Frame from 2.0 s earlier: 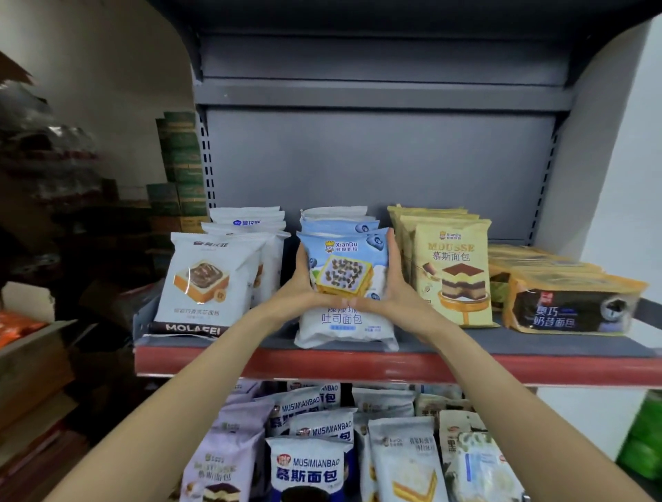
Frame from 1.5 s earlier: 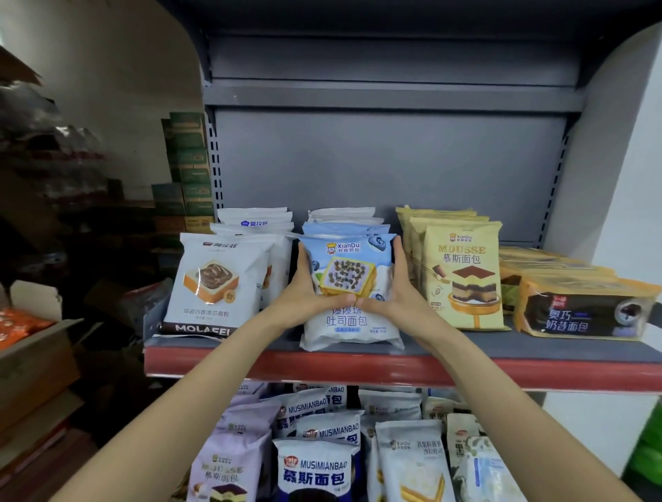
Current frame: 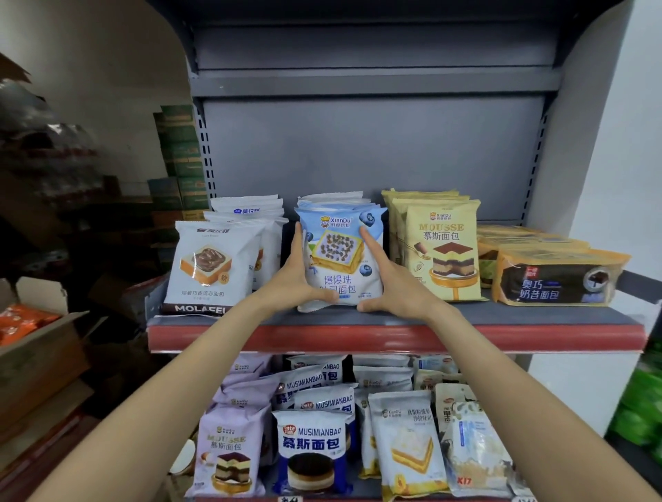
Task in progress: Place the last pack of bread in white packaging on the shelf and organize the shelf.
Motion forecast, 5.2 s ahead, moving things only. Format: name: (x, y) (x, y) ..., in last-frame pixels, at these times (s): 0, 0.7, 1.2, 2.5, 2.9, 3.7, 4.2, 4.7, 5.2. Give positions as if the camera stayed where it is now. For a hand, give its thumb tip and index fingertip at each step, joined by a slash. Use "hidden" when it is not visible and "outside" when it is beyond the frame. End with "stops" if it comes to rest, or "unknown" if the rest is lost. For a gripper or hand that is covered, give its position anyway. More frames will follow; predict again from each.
white Molafei chocolate bread pack: (210, 269) (210, 269) (220, 267) (238, 279) (238, 279) (227, 271) (230, 263) (218, 262) (214, 262)
left hand: (337, 296)/(301, 226) (172, 268)/(169, 238) (199, 290)/(181, 221) (194, 177)/(209, 188) (208, 185)/(223, 194) (179, 223)/(174, 206) (206, 287)/(193, 229) (201, 246)/(189, 224) (209, 286)/(176, 231)
right hand: (356, 307)/(361, 223) (297, 273)/(293, 242) (205, 278)/(261, 217) (247, 175)/(263, 181) (243, 182)/(258, 187) (197, 243)/(222, 188) (214, 289)/(226, 215) (197, 273)/(232, 218) (209, 305)/(227, 223)

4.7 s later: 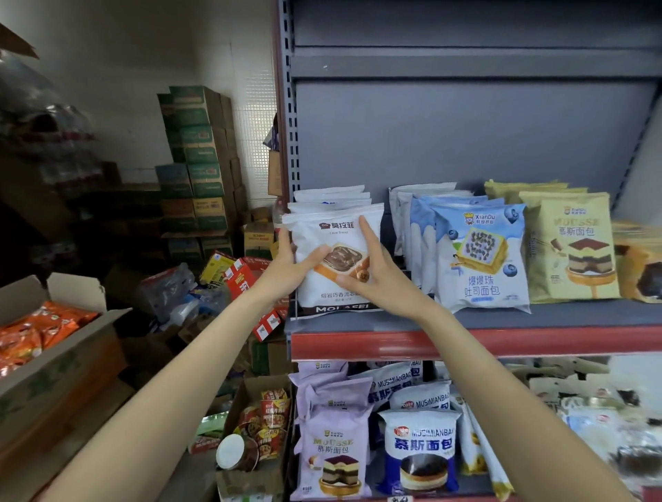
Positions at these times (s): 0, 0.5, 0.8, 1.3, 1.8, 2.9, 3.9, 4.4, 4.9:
left hand: (328, 245)/(299, 220) (331, 287)/(283, 227) (333, 276)/(300, 240) (235, 423)/(257, 426) outside/(280, 449) (342, 457)/(297, 406) (338, 453)/(312, 386) (341, 458)/(315, 405) (343, 464)/(304, 400)
right hand: (332, 275)/(360, 213) (342, 308)/(361, 219) (349, 289)/(369, 231) (411, 435)/(404, 415) outside/(383, 465) (346, 462)/(357, 407) (336, 363)/(320, 353) (337, 363)/(316, 348) (333, 342)/(322, 334)

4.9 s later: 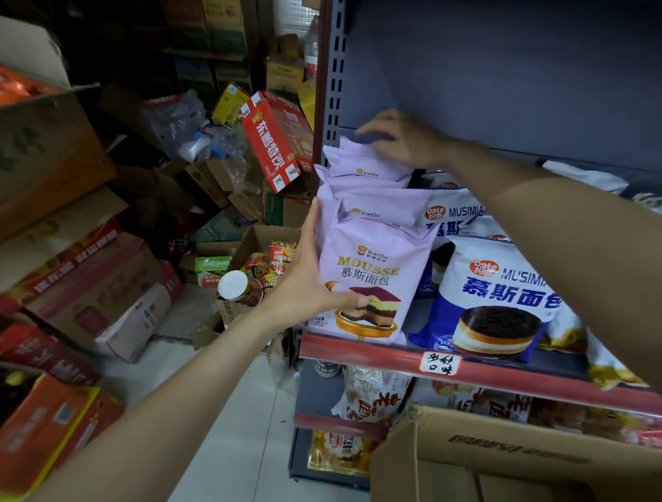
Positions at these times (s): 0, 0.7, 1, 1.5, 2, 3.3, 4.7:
purple mousse bread pack: (368, 279) (367, 279) (366, 280) (366, 272) (369, 269) (355, 264) (362, 260)
blue and white Musimianbao bread pack: (451, 226) (451, 226) (451, 226) (463, 223) (467, 227) (467, 214) (467, 214)
left hand: (372, 297)/(323, 196) (370, 298)/(319, 198) (367, 303)/(316, 205) (366, 296)/(325, 210) (368, 301)/(329, 231) (328, 181)/(345, 179) (425, 282)/(432, 251)
right hand: (378, 146)/(362, 134) (362, 151)/(351, 154) (371, 147)/(372, 139) (422, 177)/(406, 171) (459, 195)/(450, 187) (331, 293)/(384, 217) (547, 340)/(553, 283)

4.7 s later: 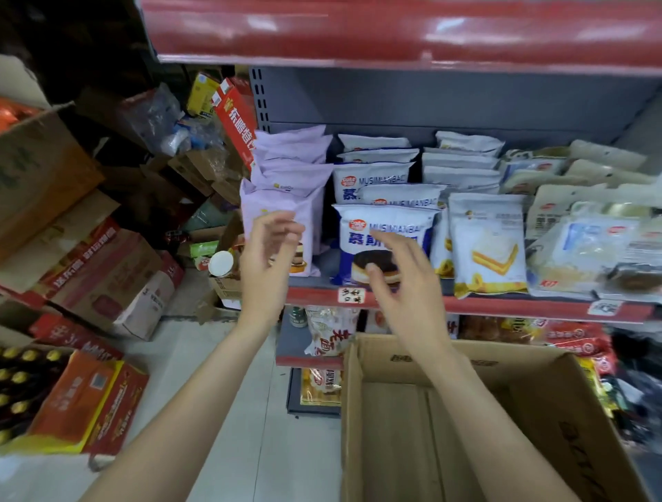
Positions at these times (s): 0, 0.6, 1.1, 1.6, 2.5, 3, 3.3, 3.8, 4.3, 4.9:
blue and white Musimianbao bread pack: (381, 244) (383, 240) (383, 244) (390, 243) (390, 247) (389, 246) (387, 244) (388, 243) (395, 240) (381, 237)
blue and white Musimianbao bread pack: (370, 184) (370, 184) (370, 184) (373, 178) (380, 178) (381, 175) (387, 172) stops
left hand: (293, 235)/(293, 215) (373, 256)/(348, 211) (382, 252)/(332, 197) (393, 258)/(390, 179) (385, 264)/(389, 189) (381, 273)/(390, 194) (379, 274)/(387, 194) (379, 273)/(386, 194) (404, 260)/(388, 181) (381, 264)/(337, 204)
right hand: (372, 262)/(374, 227) (380, 258)/(441, 197) (413, 237)/(452, 194) (395, 169)/(386, 142) (401, 152)/(393, 141) (395, 179)/(380, 161) (400, 136)/(392, 130) (409, 136)/(390, 135) (454, 130)/(443, 118) (382, 253)/(413, 197)

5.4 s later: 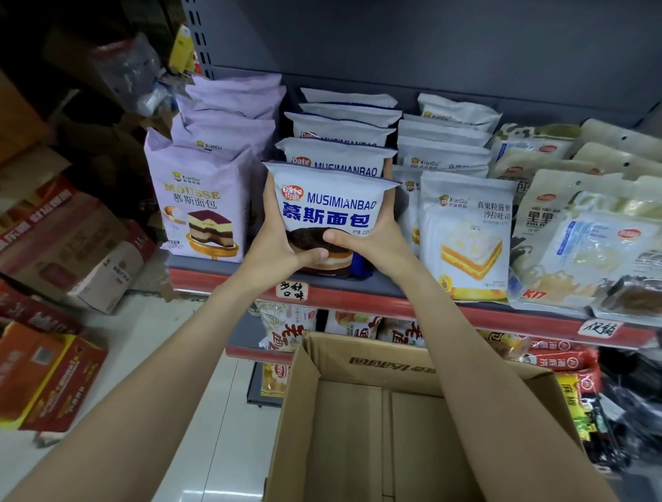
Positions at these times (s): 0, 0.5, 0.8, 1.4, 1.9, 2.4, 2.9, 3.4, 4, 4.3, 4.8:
white pineapple toast pack: (467, 237) (467, 237) (471, 238) (453, 222) (454, 228) (452, 228) (453, 223) (460, 222) (458, 217) stops
left hand: (323, 252)/(278, 174) (322, 261)/(275, 217) (468, 269)/(429, 204) (431, 246)/(405, 173) (453, 260)/(406, 178) (445, 267)/(408, 171) (441, 262)/(413, 171) (444, 256)/(422, 163) (450, 254)/(416, 158) (450, 254)/(426, 160) (449, 254)/(424, 159)
right hand: (324, 237)/(369, 183) (432, 257)/(468, 210) (460, 279)/(486, 241) (449, 265)/(490, 198) (468, 264)/(496, 200) (450, 155)/(437, 151) (450, 150)/(439, 159) (458, 149)/(446, 150) (452, 129)/(437, 124) (451, 127)/(440, 130) (454, 119)/(450, 113)

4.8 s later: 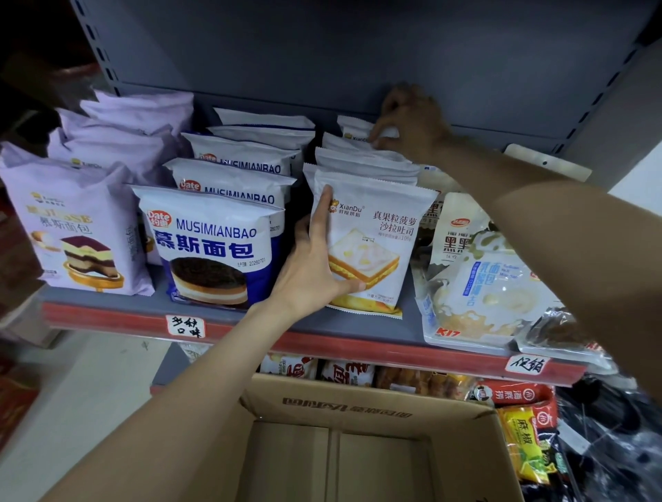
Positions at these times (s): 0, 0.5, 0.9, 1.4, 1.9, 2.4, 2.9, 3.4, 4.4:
white pineapple toast pack: (367, 243) (368, 242) (363, 236) (363, 236) (360, 238) (357, 235) (349, 231) (356, 233) (355, 232)
left hand: (365, 283)/(327, 180) (364, 278)/(327, 180) (363, 274)/(321, 182) (359, 273)/(321, 182) (360, 276)/(302, 195) (359, 270)/(311, 197) (339, 271)/(301, 199) (341, 275)/(303, 198) (328, 323)/(324, 270)
right hand: (373, 141)/(371, 135) (374, 138)/(371, 139) (382, 126)/(375, 120) (388, 125)/(383, 122) (432, 133)/(422, 106) (355, 273)/(388, 204) (342, 269)/(379, 194) (350, 266)/(388, 194) (409, 340)/(384, 304)

